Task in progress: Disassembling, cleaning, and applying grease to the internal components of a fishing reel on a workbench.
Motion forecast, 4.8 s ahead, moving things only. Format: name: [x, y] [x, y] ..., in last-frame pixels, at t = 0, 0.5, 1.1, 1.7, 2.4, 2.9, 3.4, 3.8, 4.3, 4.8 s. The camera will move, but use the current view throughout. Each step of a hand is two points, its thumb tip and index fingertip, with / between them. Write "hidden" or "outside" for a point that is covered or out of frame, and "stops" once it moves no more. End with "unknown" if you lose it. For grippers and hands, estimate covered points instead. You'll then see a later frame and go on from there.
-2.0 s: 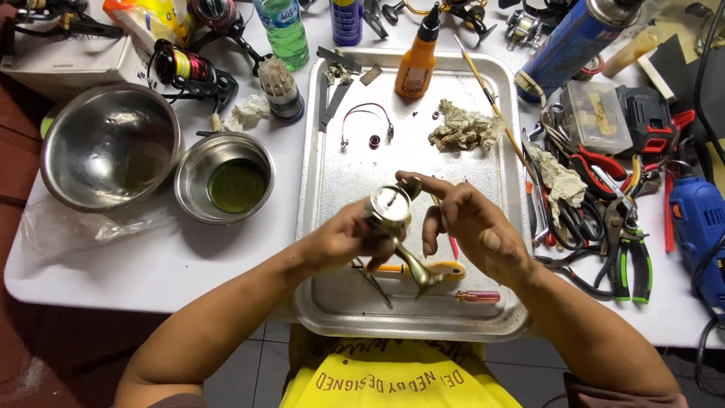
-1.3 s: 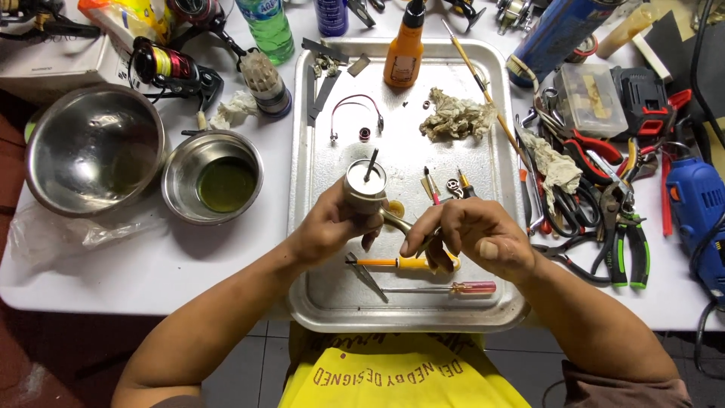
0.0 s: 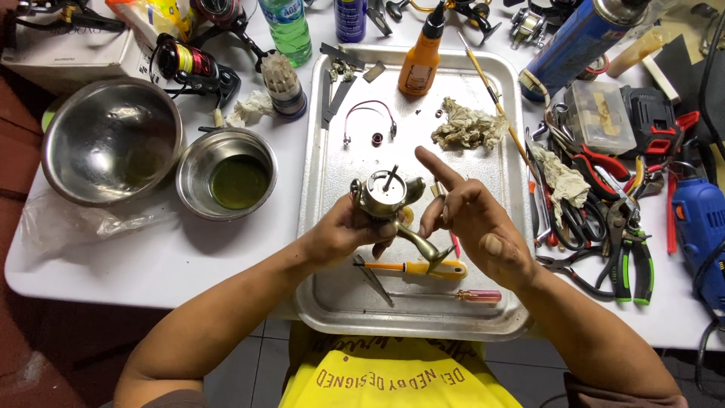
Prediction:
gold spinning reel body: [386, 202] [379, 197] [387, 207] [399, 234] [381, 192] [384, 195] [382, 201] [383, 210] [393, 201] [367, 173]
left hand: [395, 232]/[400, 222] [390, 224]/[391, 208] [394, 235]/[397, 225] [395, 261]/[400, 250] [391, 219]/[391, 206] [396, 221]/[398, 202] [376, 222]/[403, 175] [362, 216]/[408, 179] [381, 200]/[408, 173] [370, 181]/[369, 145]
right hand: [495, 248]/[451, 219] [511, 248]/[469, 253] [492, 216]/[460, 213] [493, 241]/[458, 230] [494, 274]/[463, 271] [485, 262]/[466, 267] [478, 208]/[483, 190] [452, 211]/[435, 228] [465, 183]/[440, 215] [503, 148]/[478, 166]

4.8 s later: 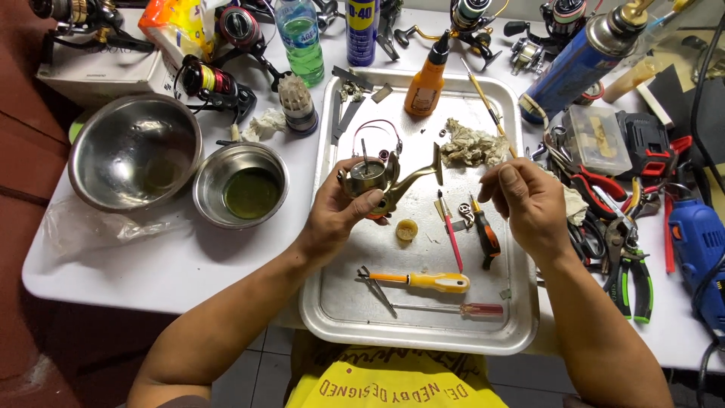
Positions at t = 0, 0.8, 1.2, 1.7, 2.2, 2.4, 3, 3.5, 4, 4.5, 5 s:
gold spinning reel body: [375, 187] [351, 173] [367, 186] [351, 176] [386, 208] [391, 215] [366, 196] [328, 151] [308, 133] [298, 125] [301, 127]
left hand: [378, 195]/[378, 161] [349, 172]/[350, 146] [363, 189]/[370, 161] [345, 183]/[345, 149] [388, 237]/[390, 185] [395, 244]/[396, 194] [383, 210]/[373, 175] [303, 154]/[338, 133] [301, 146]/[298, 120] [304, 145]/[289, 112] [306, 145]/[292, 114]
right hand: [504, 167]/[480, 183] [481, 178]/[478, 184] [478, 179]/[474, 185] [478, 178]/[475, 185] [471, 193]/[464, 187] [461, 221]/[461, 194] [459, 197]/[454, 192] [485, 171]/[485, 170] [443, 173]/[444, 161] [375, 148]/[358, 137] [407, 135]/[391, 135]

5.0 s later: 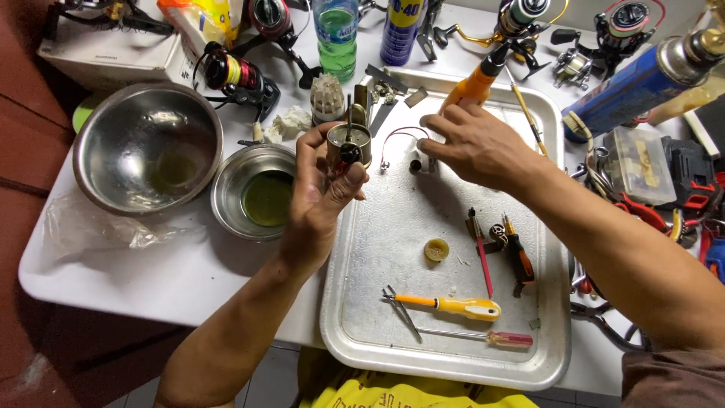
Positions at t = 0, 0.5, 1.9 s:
gold spinning reel body: [350, 145] [356, 150] [414, 192]
red curved bail wire: [407, 134] [442, 139] [478, 163]
left hand: [358, 169]/[338, 127] [357, 174]/[343, 129] [427, 231]/[409, 167]
right hand: [447, 149]/[428, 147] [467, 132]/[456, 136] [497, 243]/[512, 221]

